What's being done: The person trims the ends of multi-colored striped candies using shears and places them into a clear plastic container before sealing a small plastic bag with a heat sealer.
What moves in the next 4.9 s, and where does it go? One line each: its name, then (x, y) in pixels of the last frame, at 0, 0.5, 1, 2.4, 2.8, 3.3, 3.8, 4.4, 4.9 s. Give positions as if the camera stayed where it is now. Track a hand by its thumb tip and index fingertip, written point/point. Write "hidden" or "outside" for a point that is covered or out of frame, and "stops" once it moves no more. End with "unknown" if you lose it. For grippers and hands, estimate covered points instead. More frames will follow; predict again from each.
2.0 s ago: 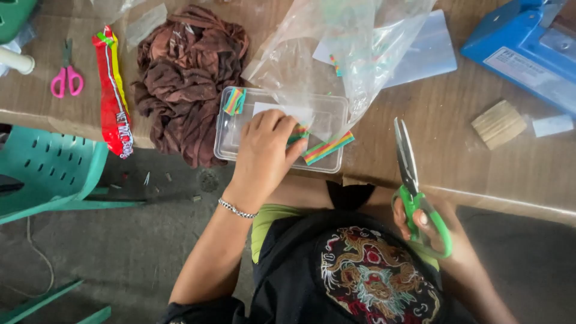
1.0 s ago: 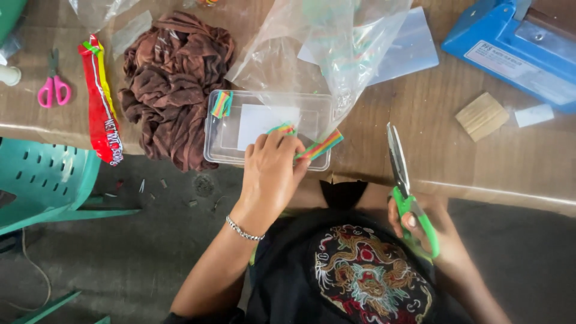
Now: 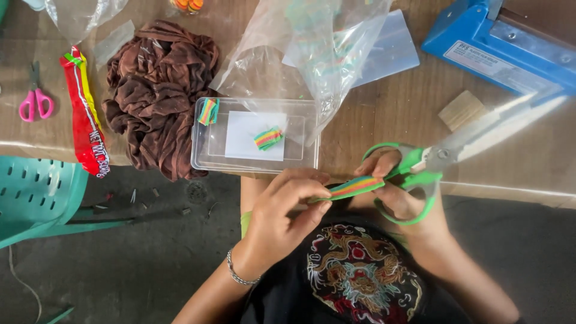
green-handled shears: (439, 157) (407, 166) (365, 217) (343, 191) (353, 172) (366, 179) (397, 186) (397, 189) (446, 163)
rainbow striped candy strip: (351, 188) (305, 159) (324, 155) (307, 162) (233, 140) (268, 137) stops
short rainbow candy piece: hidden hidden hidden (306, 145) (322, 170) (322, 170) (324, 172) (206, 110) (208, 111)
left hand: (328, 201)/(331, 191) (297, 162)/(302, 157) (312, 163)/(314, 157) (301, 167)/(303, 160) (226, 142)/(225, 138) (261, 136)/(255, 134) (313, 171)/(307, 170) (199, 110)/(200, 107) (299, 101)/(298, 102)
right hand: (375, 183)/(377, 164) (391, 189)/(375, 192) (378, 246)/(367, 255) (339, 210)/(347, 220) (365, 188)/(348, 202) (380, 195)/(358, 210) (409, 210)/(383, 219) (407, 214)/(384, 223) (444, 188)/(408, 187)

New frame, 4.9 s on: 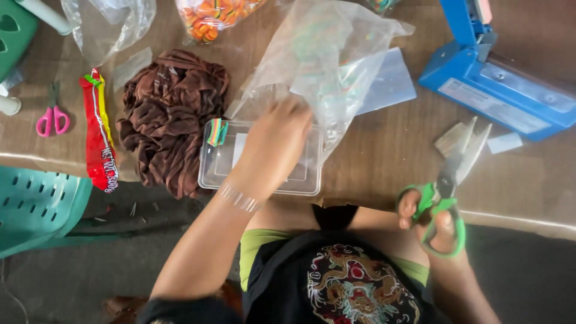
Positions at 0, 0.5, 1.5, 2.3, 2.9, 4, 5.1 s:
green-handled shears: (445, 187) (451, 183) (406, 159) (417, 130) (410, 151) (442, 144) (446, 170)
teal-edged rainbow candy strips: hidden hidden (343, 183) (361, 177) (363, 183) (365, 178) (367, 192)
left hand: (306, 124)/(305, 125) (304, 89)/(303, 85) (308, 185)/(318, 176) (347, 184)/(347, 177) (355, 187)/(344, 180) (358, 200)/(351, 167) (345, 208)/(338, 199)
right hand: (443, 211)/(409, 209) (460, 207)/(411, 208) (356, 183)/(351, 176) (365, 164)/(368, 159) (365, 179)/(363, 168) (386, 166)/(387, 170) (386, 187)/(389, 184)

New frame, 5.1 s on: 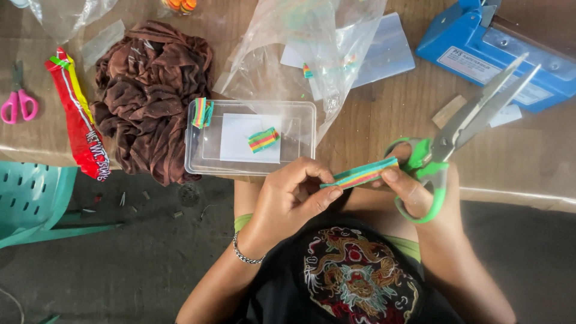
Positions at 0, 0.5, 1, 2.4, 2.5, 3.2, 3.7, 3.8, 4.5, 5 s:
green-handled shears: (443, 148) (451, 158) (441, 140) (384, 139) (374, 141) (389, 164) (388, 163) (380, 159) (363, 225) (362, 214)
teal-edged rainbow candy strips: (360, 174) (362, 175) (363, 169) (315, 166) (306, 168) (344, 225) (352, 220) (347, 218) (318, 157) (321, 158)
left hand: (338, 191)/(330, 183) (337, 184)/(336, 169) (330, 177)/(331, 170) (297, 170)/(294, 164) (288, 176)/(285, 168) (331, 225)/(335, 214) (340, 210)/(354, 193) (340, 209)/(352, 196) (304, 165)/(304, 164) (307, 165)/(310, 161)
right hand: (380, 168)/(383, 164) (383, 173)/(383, 164) (379, 163)/(384, 154) (344, 167)/(350, 162) (335, 167)/(341, 162) (351, 208)/(342, 203) (359, 213)/(347, 202) (361, 211)/(348, 202) (372, 254)/(342, 247) (377, 241)/(348, 253)

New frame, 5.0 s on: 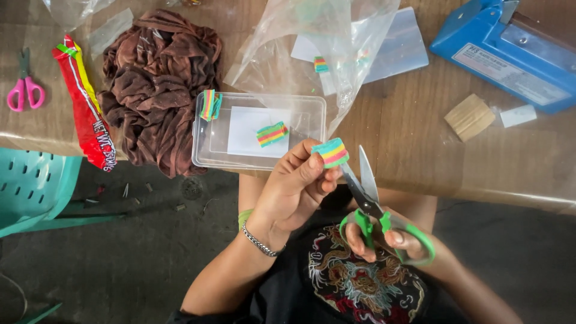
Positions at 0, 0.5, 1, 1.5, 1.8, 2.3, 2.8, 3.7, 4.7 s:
green-handled shears: (373, 211) (369, 203) (370, 203) (415, 148) (406, 125) (357, 100) (346, 100) (356, 120) (365, 131)
teal-edged rainbow candy strips: (331, 153) (333, 162) (334, 164) (350, 174) (343, 157) (297, 143) (289, 147) (293, 160) (291, 169)
left hand: (318, 160)/(321, 156) (320, 170)/(319, 160) (320, 170)/(319, 163) (341, 181)/(340, 156) (333, 167)/(324, 143) (285, 153)/(281, 141) (280, 158)/(271, 146) (282, 176)/(281, 159) (285, 187)/(281, 187)
right hand: (389, 238)/(356, 249) (390, 233)/(369, 245) (385, 232)/(377, 243) (368, 192)/(368, 163) (348, 196)/(357, 168) (305, 151)/(314, 125) (300, 147)/(309, 129) (303, 157)/(306, 155) (302, 162)/(307, 158)

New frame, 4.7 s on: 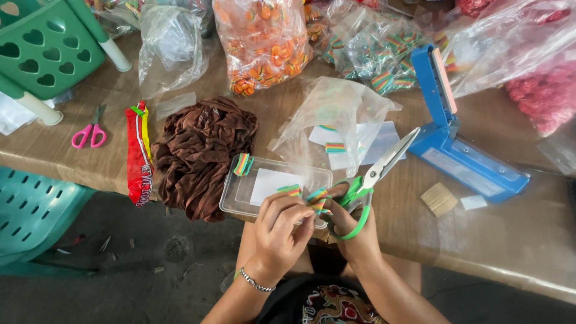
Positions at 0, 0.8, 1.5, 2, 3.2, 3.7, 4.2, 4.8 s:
green-handled shears: (369, 181) (431, 185) (379, 190) (400, 183) (451, 185) (446, 185) (429, 182) (434, 173)
teal-edged rainbow candy strips: (317, 200) (378, 188) (321, 202) (245, 160) (252, 159) stops
green-edged rainbow candy strips: hidden hidden hidden hidden hidden (320, 158) (358, 181) (375, 208)
left hand: (312, 212)/(310, 211) (296, 184)/(297, 185) (315, 219)/(310, 201) (238, 161)/(239, 164) (341, 149)/(336, 149) (308, 169)/(312, 160) (336, 194)/(340, 186) (361, 212)/(359, 201)
right hand: (322, 200)/(325, 197) (382, 188)/(389, 190) (332, 210)/(335, 205) (356, 199)/(361, 195) (442, 197)/(409, 200) (436, 199)/(408, 203) (374, 205)/(374, 186) (389, 198)/(381, 192)

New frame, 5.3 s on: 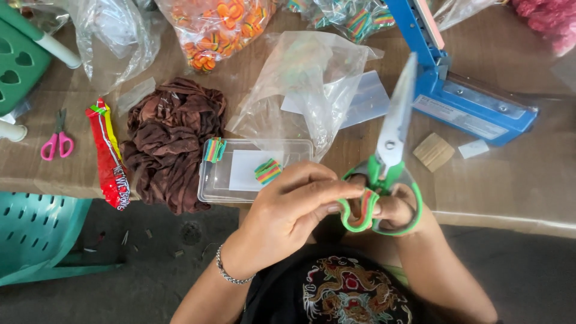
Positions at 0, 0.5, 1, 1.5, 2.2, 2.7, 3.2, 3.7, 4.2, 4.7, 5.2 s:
green-handled shears: (390, 149) (370, 154) (372, 154) (367, 235) (363, 224) (374, 218) (439, 142) (445, 138) (446, 138) stops
green-edged rainbow candy strips: (358, 214) (356, 216) (351, 217) (317, 171) (334, 184) (330, 179) (255, 170) (205, 145) (210, 147) (212, 149) (220, 150)
left hand: (340, 200)/(359, 188) (348, 205)/(369, 188) (343, 207)/(349, 199) (306, 174)/(306, 171) (326, 189)/(322, 182) (317, 188)/(314, 179) (246, 180)/(242, 174) (197, 147)/(196, 151) (199, 155)/(199, 154) (205, 159)/(207, 155) (215, 154)/(218, 143)
right hand: (366, 210)/(371, 209) (362, 211)/(362, 213) (358, 210)/(350, 206) (374, 268)/(347, 267) (377, 254)/(341, 262) (380, 242)/(365, 245) (419, 157)/(407, 169) (427, 153)/(420, 146) (426, 152)/(418, 146) (426, 153)/(417, 152) (431, 154)/(417, 164)

